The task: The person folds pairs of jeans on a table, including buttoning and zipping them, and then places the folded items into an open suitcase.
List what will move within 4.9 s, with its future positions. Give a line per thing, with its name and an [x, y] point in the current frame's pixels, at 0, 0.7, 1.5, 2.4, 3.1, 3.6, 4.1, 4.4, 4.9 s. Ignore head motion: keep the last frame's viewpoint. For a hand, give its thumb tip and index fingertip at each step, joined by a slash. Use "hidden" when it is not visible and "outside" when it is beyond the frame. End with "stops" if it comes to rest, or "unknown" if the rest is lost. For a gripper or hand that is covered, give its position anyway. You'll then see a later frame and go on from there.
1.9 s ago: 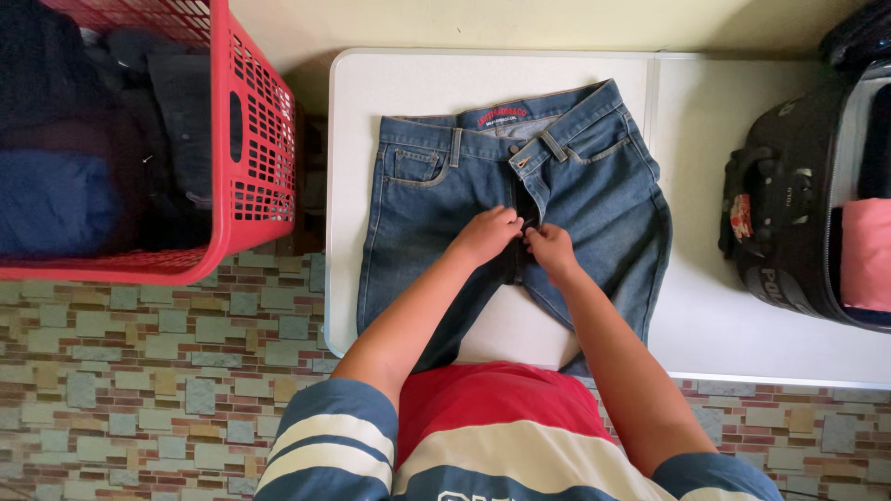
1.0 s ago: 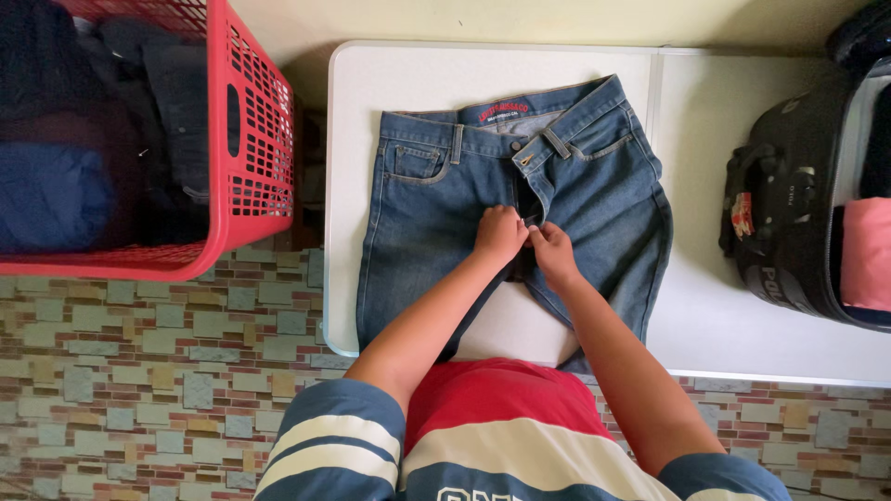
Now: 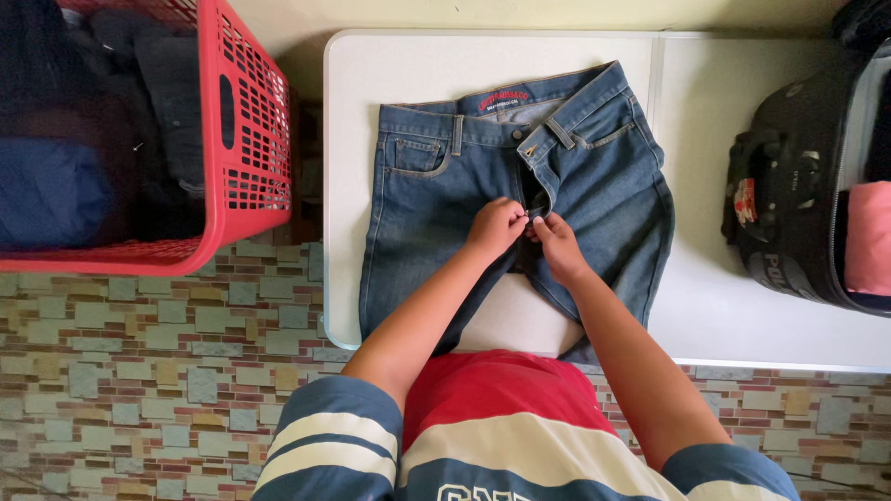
left hand: [527, 220]/[519, 219] [522, 228]/[515, 218] [520, 224]/[521, 219] [508, 231]/[512, 228] [516, 224]/[515, 218] stops
right hand: [536, 219]/[527, 223] [537, 216]/[530, 222] [534, 214]/[546, 209] [521, 227]/[528, 229] [530, 220]/[537, 218] [532, 222]/[528, 213] stops

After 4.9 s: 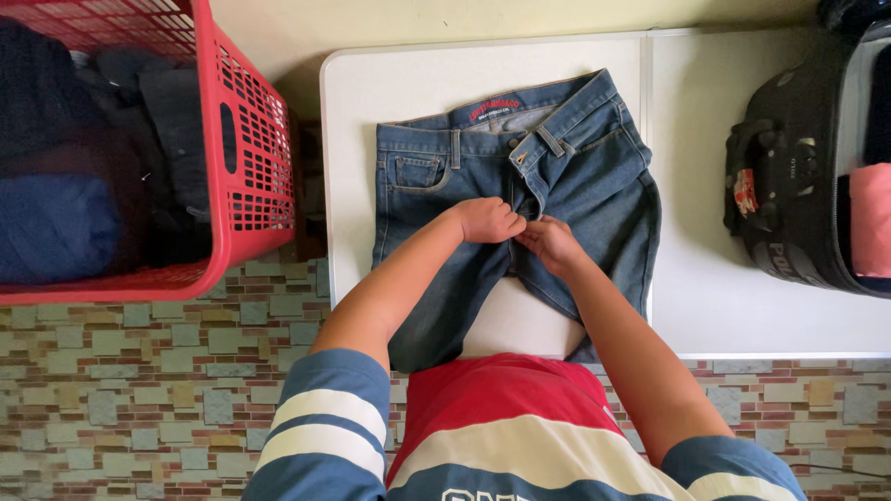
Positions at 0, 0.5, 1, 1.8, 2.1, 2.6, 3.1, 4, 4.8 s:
left hand: [510, 225]/[513, 220] [517, 223]/[513, 222] [517, 218]/[514, 216] [505, 176]/[506, 170] [502, 155]/[501, 141] [506, 158]/[499, 154] [507, 155]/[505, 150] [500, 170]/[495, 169] [500, 181]/[494, 179]
right hand: [527, 224]/[525, 220] [503, 238]/[524, 238] [508, 238]/[523, 250] [521, 216]/[526, 241] [529, 149]/[519, 133] [527, 143]/[527, 138] [518, 154]/[517, 150] [504, 173]/[509, 166] [506, 177]/[505, 160]

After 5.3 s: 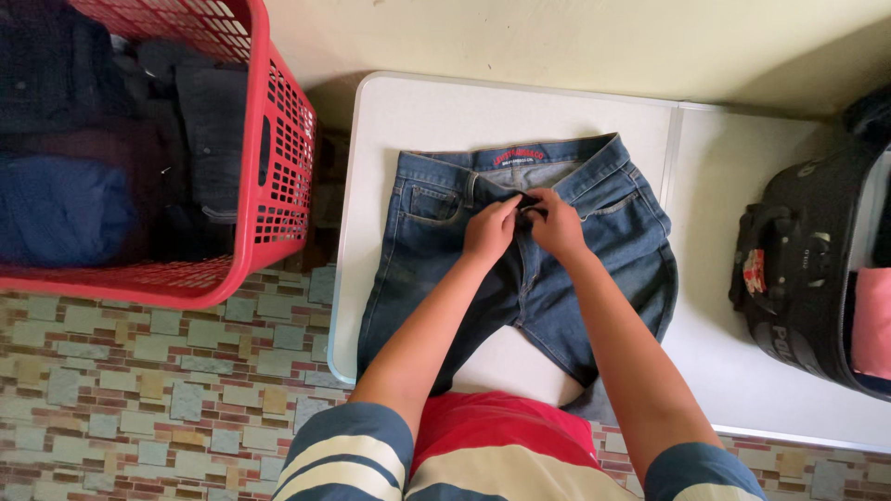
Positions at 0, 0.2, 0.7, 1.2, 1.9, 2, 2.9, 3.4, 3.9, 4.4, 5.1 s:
left hand: [512, 214]/[518, 202] [511, 206]/[520, 197] [521, 208]/[518, 207] [517, 215]/[512, 214] [516, 215]/[509, 218] [513, 219]/[507, 223] [516, 226]/[511, 218] [517, 225]/[513, 213] [518, 222]/[516, 211] [522, 219]/[515, 210] [526, 222]/[526, 214]
right hand: [532, 214]/[532, 196] [530, 207]/[531, 191] [525, 209]/[526, 207] [524, 216]/[525, 211] [528, 217]/[525, 213] [526, 221]/[526, 216] [532, 223]/[535, 209] [530, 229]/[535, 221] [527, 220]/[533, 212] [533, 216]/[538, 214] [534, 210]/[533, 207]

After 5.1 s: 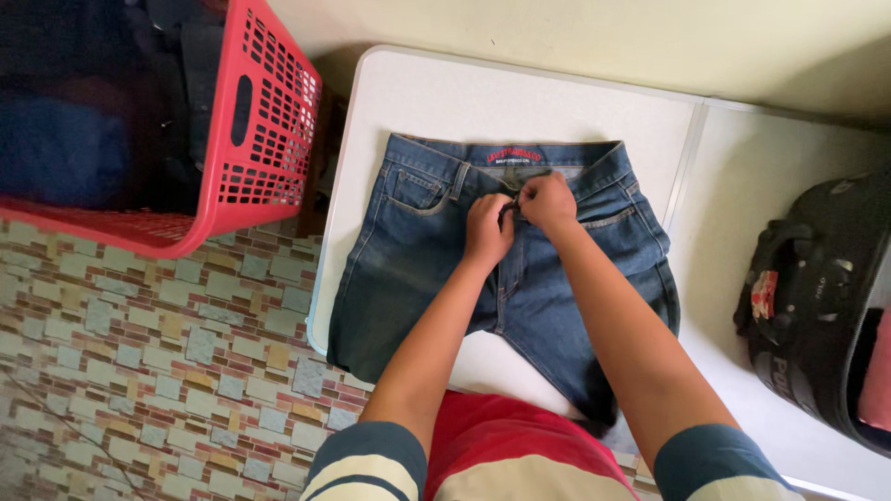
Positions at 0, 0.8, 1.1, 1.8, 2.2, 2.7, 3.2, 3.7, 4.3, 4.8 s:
blue denim jeans: [503, 296] [502, 294] [502, 295] [490, 300] [479, 321] [483, 324] [475, 323] [471, 332] [474, 331] [482, 317]
left hand: [508, 211]/[508, 202] [510, 203]/[511, 190] [512, 200]/[507, 181] [444, 276]/[434, 236] [437, 286]/[432, 240] [438, 279]/[433, 238] [447, 292]/[435, 257] [452, 346]/[442, 316] [480, 249]/[483, 222] [507, 209]/[499, 197]
right hand: [525, 200]/[525, 196] [523, 198]/[528, 200] [528, 190]/[533, 187] [558, 233]/[589, 207] [554, 289]/[592, 272] [557, 309]/[592, 287] [547, 313]/[578, 283] [569, 297]/[593, 267] [554, 265]/[548, 235] [587, 235]/[589, 228]

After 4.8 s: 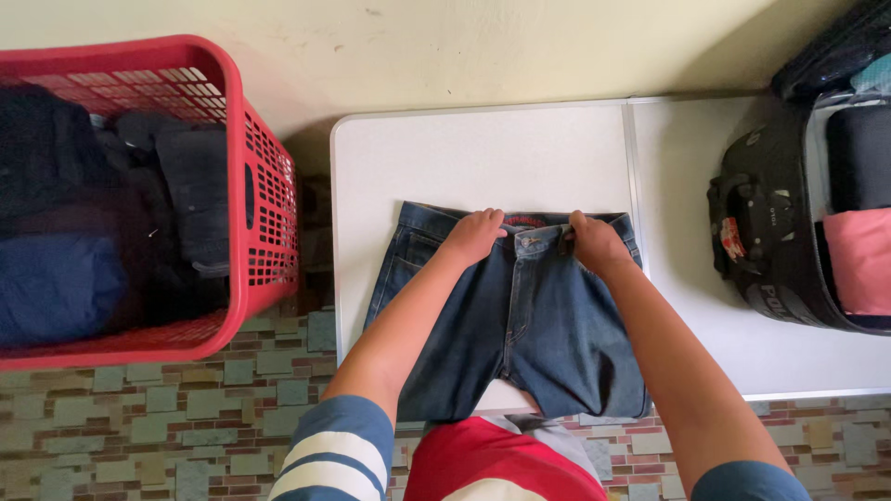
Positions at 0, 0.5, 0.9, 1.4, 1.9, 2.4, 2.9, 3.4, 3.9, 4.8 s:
blue denim jeans: [511, 334] [512, 317] [506, 328] [498, 342] [504, 338] [505, 329] [542, 294] [553, 290] [542, 270] [556, 234]
left hand: [504, 232]/[494, 223] [492, 214]/[489, 195] [527, 306]/[499, 273] [513, 303]/[497, 272] [409, 365]/[383, 365] [371, 339]/[363, 346] [488, 191]/[462, 166] [455, 267]/[423, 240] [463, 224]/[425, 190] [565, 328]/[545, 335]
right hand: [578, 234]/[578, 228] [567, 215]/[580, 211] [572, 227]/[578, 207] [590, 294]/[582, 271] [475, 247]/[484, 212] [479, 215]/[500, 204] [660, 188]/[655, 210] [553, 244]/[563, 213] [531, 229]/[547, 199] [593, 221]/[599, 202]

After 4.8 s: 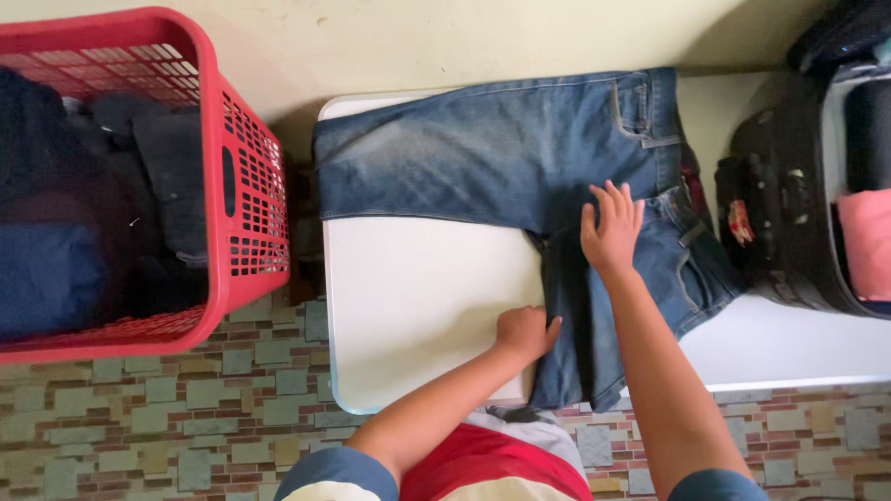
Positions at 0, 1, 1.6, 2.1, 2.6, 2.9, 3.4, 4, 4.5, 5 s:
blue denim jeans: [550, 223] [528, 245] [510, 221] [509, 243] [497, 215] [493, 211] [507, 199] [496, 211] [495, 202] [511, 221]
left hand: [559, 319]/[539, 326] [497, 304]/[472, 261] [434, 310]/[449, 298] [421, 260]/[442, 251] [407, 135]/[410, 136] [413, 148]/[412, 146] [438, 152]/[423, 126] [470, 271]/[438, 219] [386, 226]/[404, 197] [398, 260]/[410, 227]
right hand: [588, 210]/[595, 190] [576, 327]/[590, 285] [623, 314]/[590, 281] [703, 282]/[682, 267] [666, 158]/[682, 153] [648, 154]/[664, 140] [610, 161]/[637, 142] [566, 237]/[569, 200] [501, 279]/[517, 227] [571, 277]/[548, 249]

